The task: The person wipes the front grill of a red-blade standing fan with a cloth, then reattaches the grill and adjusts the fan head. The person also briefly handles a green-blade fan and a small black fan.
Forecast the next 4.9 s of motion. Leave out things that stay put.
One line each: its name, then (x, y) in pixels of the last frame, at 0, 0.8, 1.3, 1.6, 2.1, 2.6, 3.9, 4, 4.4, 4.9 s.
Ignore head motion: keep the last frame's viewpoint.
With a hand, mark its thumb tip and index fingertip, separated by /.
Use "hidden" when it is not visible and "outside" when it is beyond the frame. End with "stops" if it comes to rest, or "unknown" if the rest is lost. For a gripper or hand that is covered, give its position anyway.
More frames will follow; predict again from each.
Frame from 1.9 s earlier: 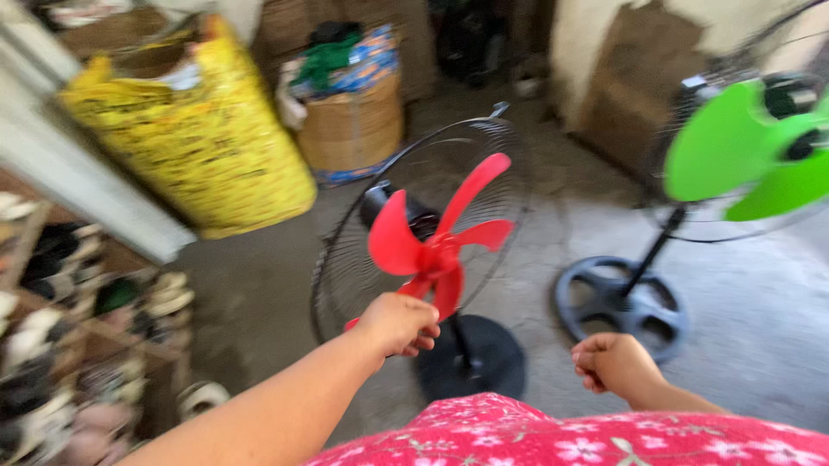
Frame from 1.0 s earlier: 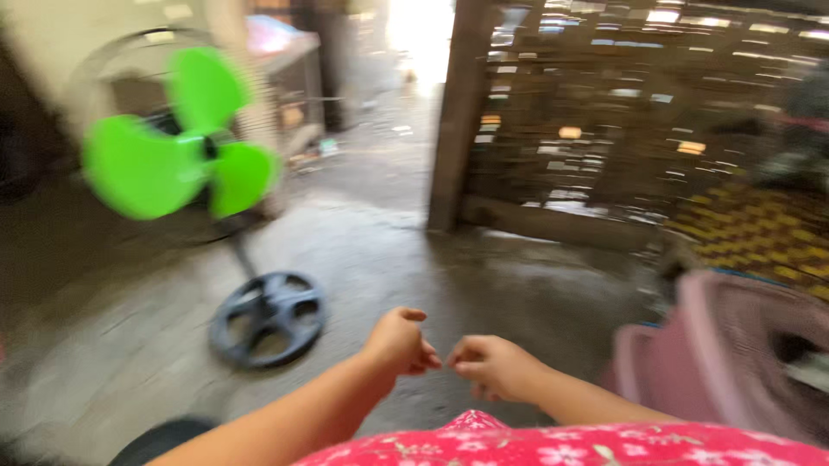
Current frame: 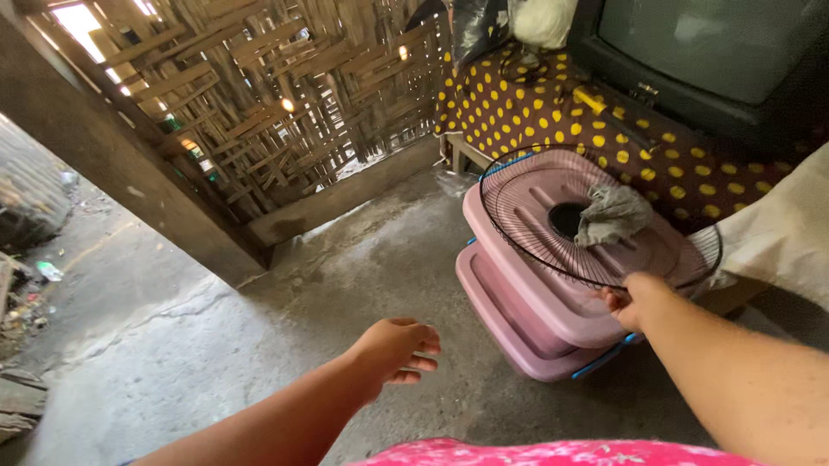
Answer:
black wire fan grill: (579, 223) outside outside outside outside outside hidden hidden hidden hidden
gray cloth: (613, 214) outside outside outside hidden hidden hidden hidden hidden outside
left hand: (428, 332)/(434, 338) outside unknown
right hand: (621, 283)/(606, 285) (434, 258)/(406, 268) outside unknown

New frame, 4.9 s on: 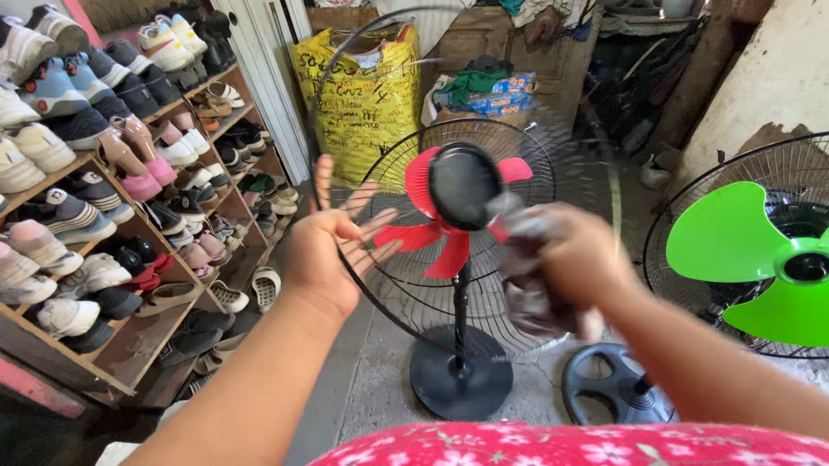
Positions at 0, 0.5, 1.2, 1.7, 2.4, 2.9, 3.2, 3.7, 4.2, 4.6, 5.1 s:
black wire fan grill: (465, 186) (492, 221) (508, 172) (524, 151) (522, 165) (509, 168) (514, 166) (509, 163) (500, 156) (511, 152) (493, 138)
gray cloth: (531, 269) (478, 281) (426, 227) (392, 195) (453, 163) (454, 150) (421, 196) (471, 200) (489, 194) (485, 217) (487, 210)
left hand: (349, 237)/(329, 171) (380, 253)/(387, 219) (367, 191)/(369, 165) (351, 167)/(394, 157) (367, 172)/(413, 174) (370, 167)/(402, 169) (352, 169)/(399, 174) (354, 167)/(408, 173) (358, 147)/(411, 160) (362, 145)/(413, 157) (350, 116)/(400, 137)
right hand: (543, 240)/(510, 222) (502, 199)/(512, 163) (432, 271)/(408, 229) (405, 229)/(390, 179) (455, 189)/(440, 153) (455, 175)/(441, 137) (435, 208)/(426, 177) (471, 207)/(464, 185) (483, 202)/(472, 182) (489, 216)/(474, 189) (501, 232)/(486, 206)

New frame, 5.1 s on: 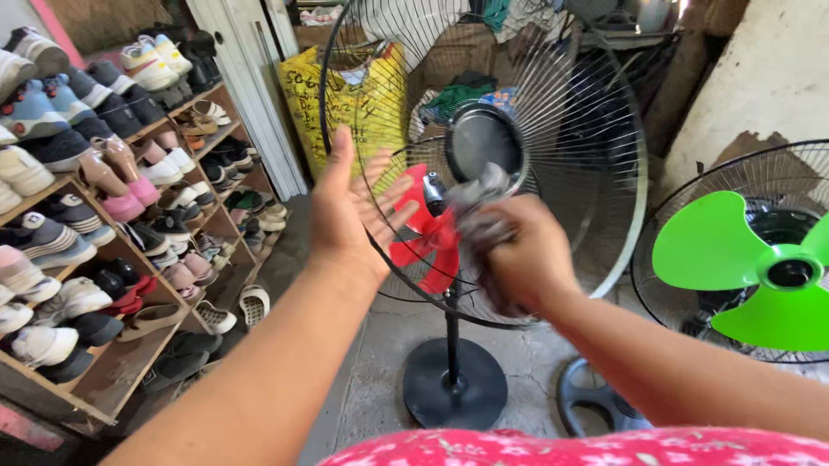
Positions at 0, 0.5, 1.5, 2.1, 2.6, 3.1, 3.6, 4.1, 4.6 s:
black wire fan grill: (486, 150) (495, 151) (478, 216) (490, 196) (477, 217) (483, 223) (477, 223) (474, 226) (474, 234)
gray cloth: (482, 223) (442, 251) (394, 274) (446, 255) (490, 205) (413, 299) (425, 305) (527, 200) (497, 302)
left hand: (339, 131)/(391, 150) (340, 101)/(354, 108) (342, 202)/(373, 192) (346, 213)/(389, 198) (334, 215)/(373, 206) (340, 223)/(371, 213) (335, 226)/(368, 214) (326, 231)/(376, 215) (343, 238)/(378, 225)
right hand: (496, 244)/(480, 218) (454, 292)/(441, 251) (402, 320)/(396, 294) (438, 241)/(427, 215) (486, 174)/(499, 141) (404, 301)/(397, 269) (439, 269)/(444, 256) (593, 144)/(561, 131) (509, 280)/(521, 229)

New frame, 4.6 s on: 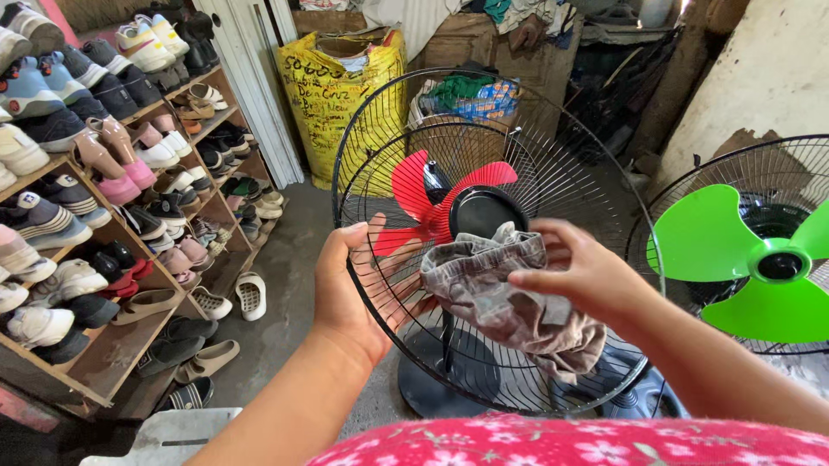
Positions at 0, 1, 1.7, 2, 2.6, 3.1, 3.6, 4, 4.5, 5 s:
black wire fan grill: (488, 229) (492, 230) (494, 202) (502, 203) (517, 188) (509, 197) (501, 176) (480, 155) (516, 166) (502, 220)
gray cloth: (505, 298) (632, 119) (451, 251) (476, 213) (446, 204) (414, 209) (383, 246) (410, 252) (456, 151) (431, 169)
left hand: (359, 228)/(392, 217) (351, 232)/(383, 225) (349, 210)/(376, 201) (368, 208)/(405, 192) (357, 193)/(417, 183) (362, 182)/(419, 179) (338, 184)/(376, 180) (337, 152)/(367, 144) (399, 101)/(433, 114) (448, 260)/(452, 203)
right hand: (519, 276)/(531, 227) (520, 63)/(507, 36) (406, 302)/(403, 229) (463, 196)/(468, 151) (424, 222)/(407, 171) (410, 225)/(397, 173) (402, 278)/(383, 237) (433, 283)/(416, 245) (445, 196)/(456, 140) (428, 148)/(431, 124)

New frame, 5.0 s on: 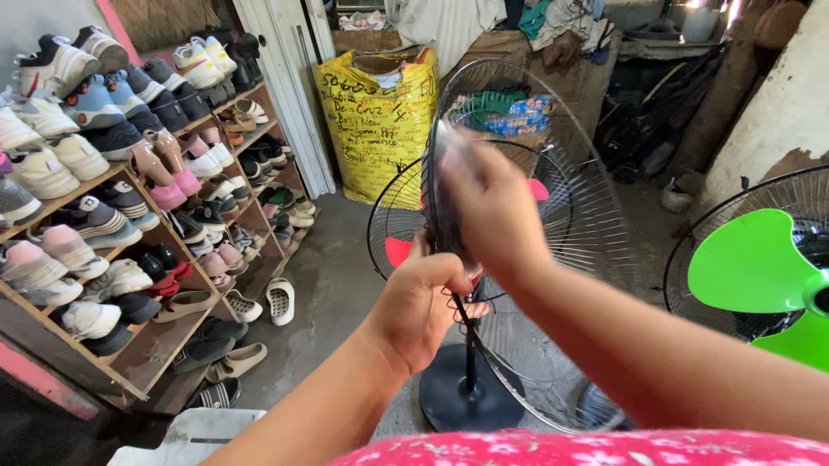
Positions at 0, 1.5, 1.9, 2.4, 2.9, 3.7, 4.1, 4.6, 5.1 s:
black wire fan grill: (521, 239) (518, 203) (503, 199) (496, 187) (511, 191) (524, 223) (545, 237) (543, 247) (522, 237)
gray cloth: (449, 188) (427, 230) (383, 254) (397, 264) (399, 255) (381, 195) (425, 162) (410, 161) (395, 221)
left hand: (465, 278)/(471, 221) (350, 186)/(378, 162) (339, 186)/(369, 158) (324, 185)/(357, 156) (334, 181)/(371, 148) (360, 197)/(410, 190) (385, 218)/(435, 228) (395, 211)/(444, 222) (382, 200)/(422, 194)
right hand: (447, 168)/(451, 144) (449, 253)/(436, 213) (401, 291)/(391, 250) (409, 290)/(404, 255) (403, 271)/(400, 236) (397, 213)/(396, 178) (431, 173)/(427, 135) (409, 177)/(431, 139) (416, 242)/(419, 194)

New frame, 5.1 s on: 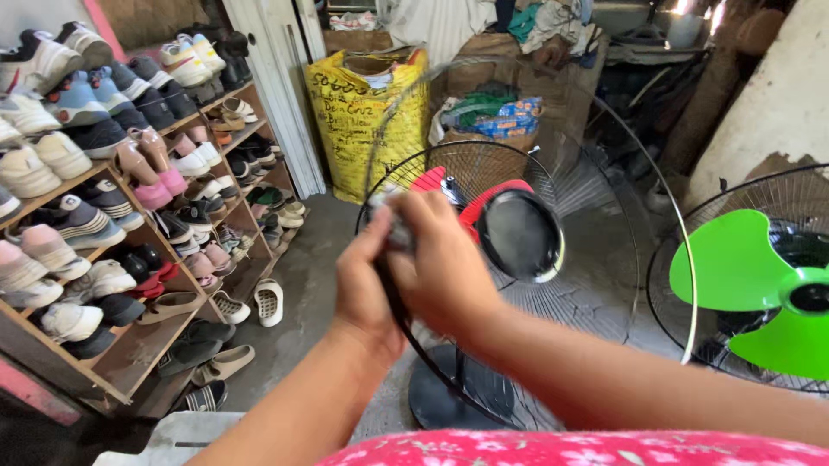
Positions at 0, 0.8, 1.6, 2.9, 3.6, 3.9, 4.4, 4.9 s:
black wire fan grill: (521, 236) (492, 172) (490, 163) (486, 176) (451, 167) (485, 159) (470, 193) (493, 176)
gray cloth: (392, 220) (486, 209) (496, 205) (429, 266) (507, 336) (482, 304) (399, 311) (415, 251)
left hand: (381, 198)/(421, 193) (336, 170)/(358, 147) (328, 170)/(348, 145) (325, 158)/(352, 136) (286, 114)/(320, 108) (358, 69)/(384, 65) (358, 203)/(405, 216) (342, 205)/(381, 200)
right hand: (413, 241)/(417, 193) (480, 217)/(492, 183) (499, 224)/(507, 179) (428, 286)/(418, 244) (505, 389)/(479, 303) (471, 322)/(475, 289) (391, 317)/(391, 274) (406, 265)/(420, 229)

